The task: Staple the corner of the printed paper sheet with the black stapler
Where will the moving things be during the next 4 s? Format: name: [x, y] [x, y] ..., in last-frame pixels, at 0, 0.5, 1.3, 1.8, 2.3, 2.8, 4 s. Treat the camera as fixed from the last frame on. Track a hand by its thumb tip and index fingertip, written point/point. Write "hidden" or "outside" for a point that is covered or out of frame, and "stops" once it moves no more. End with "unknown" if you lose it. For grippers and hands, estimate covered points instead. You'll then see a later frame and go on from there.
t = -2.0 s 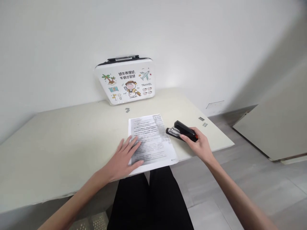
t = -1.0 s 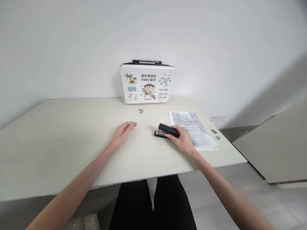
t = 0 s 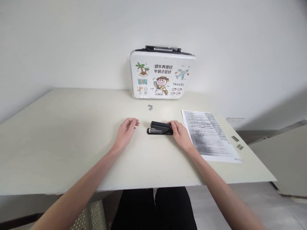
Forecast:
black stapler: [160, 128] [160, 129] [160, 127] [167, 122] [170, 122] [166, 123] [165, 123]
silver staple strip: hidden hidden hidden [136, 122] [139, 123] [142, 124] [148, 130]
left hand: [136, 120]/[139, 123] [136, 120]/[138, 122] [142, 118]/[147, 117] [140, 117]/[143, 116] [148, 122]/[150, 113] [144, 123]/[145, 113] [151, 128]/[154, 120]
right hand: [172, 122]/[167, 126] [162, 132]/[163, 126] [165, 132]/[159, 133] [174, 128]/[170, 125] [171, 125]/[173, 122] [166, 127]/[170, 123] [163, 127]/[168, 124]

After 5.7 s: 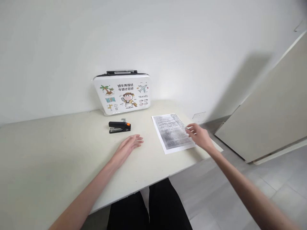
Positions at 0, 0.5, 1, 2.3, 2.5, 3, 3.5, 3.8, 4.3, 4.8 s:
printed paper sheet: [173, 132] [173, 132] [173, 132] [103, 180] [106, 178] [112, 170] stops
silver staple strip: [186, 128] hidden hidden [202, 138] stops
left hand: [135, 136]/[140, 136] [138, 138]/[141, 138] [138, 140]/[141, 140] [95, 167]/[99, 157] [97, 169]/[98, 158] [92, 137]/[94, 136] [95, 137]/[95, 139] [94, 137]/[94, 139] stops
right hand: [186, 131]/[186, 129] [201, 136]/[202, 138] [194, 135]/[194, 135] [136, 138]/[136, 140] [137, 135]/[137, 136] [138, 134]/[138, 135] [139, 133]/[138, 134] [138, 133]/[138, 134] [139, 133]/[138, 134] [125, 133]/[126, 126]

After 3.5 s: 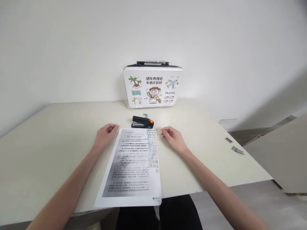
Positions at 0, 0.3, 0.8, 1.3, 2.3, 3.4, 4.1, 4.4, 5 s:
black stapler: [142, 122] [142, 122] [142, 122] [141, 125] [190, 154] [193, 153] stops
silver staple strip: [147, 116] [147, 116] [147, 116] [147, 116] [147, 116] [147, 116] [147, 116] [145, 116] [155, 119]
left hand: [119, 127]/[118, 128] [118, 127]/[117, 129] [117, 128]/[117, 129] [117, 129]/[118, 130] [127, 134]/[124, 128] [188, 158]/[181, 151] [156, 137]/[153, 136] [147, 118]/[144, 117] [155, 120]/[155, 120]
right hand: [164, 131]/[161, 132] [164, 131]/[162, 132] [164, 131]/[162, 132] [147, 127]/[148, 120] [192, 158]/[190, 150] [208, 144]/[197, 144] [204, 145]/[194, 145] stops

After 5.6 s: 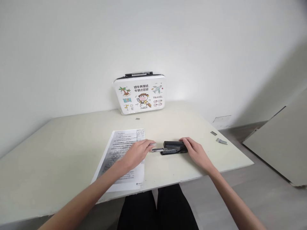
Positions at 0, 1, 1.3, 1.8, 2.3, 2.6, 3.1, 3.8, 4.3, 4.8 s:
black stapler: [174, 148] [174, 147] [174, 147] [174, 147] [174, 148] [174, 148] [173, 149] [173, 150] [173, 154] [172, 157]
printed paper sheet: [122, 160] [122, 160] [122, 160] [122, 160] [122, 160] [122, 160] [122, 160] [122, 160] [122, 161] [133, 164]
silver staple strip: [153, 144] [155, 148] [155, 148] [156, 149] [155, 150] [156, 152] hidden hidden hidden hidden
left hand: [153, 145]/[155, 145] [157, 149]/[156, 149] [158, 149]/[156, 150] [158, 149]/[156, 151] [155, 151]/[153, 152] [152, 154]/[153, 154] [162, 155]/[160, 155] [161, 153]/[158, 151] [130, 198]/[137, 173] [142, 190]/[156, 177]
right hand: [184, 140]/[178, 141] [184, 139]/[178, 141] [185, 139]/[178, 140] [184, 139]/[178, 141] [184, 139]/[178, 141] [184, 139]/[178, 140] [183, 139]/[175, 143] [183, 139]/[176, 143] [175, 154]/[173, 148] [174, 160]/[173, 153]

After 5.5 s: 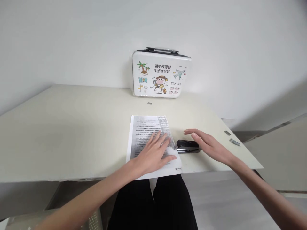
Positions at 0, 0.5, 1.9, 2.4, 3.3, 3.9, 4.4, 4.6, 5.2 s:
black stapler: [188, 146] [182, 146] [177, 145] [200, 146] [225, 137] [178, 130] [159, 125] stops
printed paper sheet: [152, 144] hidden [153, 144] [154, 145] [202, 123] [200, 125] stops
right hand: [191, 136]/[184, 134] [175, 131]/[170, 131] [174, 135]/[167, 129] [201, 149]/[203, 142] [227, 139]/[227, 137] [180, 131]/[180, 126] [165, 122]/[162, 122] [172, 119]/[166, 121] [162, 128]/[164, 124]

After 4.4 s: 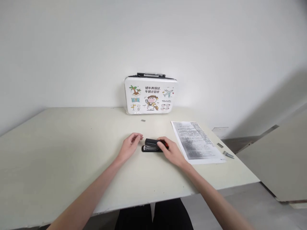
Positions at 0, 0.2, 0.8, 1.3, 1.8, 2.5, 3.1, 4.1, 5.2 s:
black stapler: [154, 146] [154, 146] [156, 145] [155, 146] [157, 144] [163, 140] [157, 141] [143, 127] [143, 127]
left hand: [141, 135]/[143, 137] [139, 135]/[141, 137] [135, 130]/[137, 133] [137, 135]/[144, 136] [135, 136]/[140, 135] [145, 142]/[145, 131] [146, 144]/[146, 137] [138, 136]/[145, 136] [143, 136]/[148, 139]
right hand: [160, 142]/[157, 142] [167, 139]/[162, 140] [158, 149]/[159, 144] [165, 149]/[157, 149] [167, 148]/[160, 146] [164, 143]/[166, 141] [157, 143]/[161, 141] [137, 149]/[136, 144] [214, 138]/[216, 136]

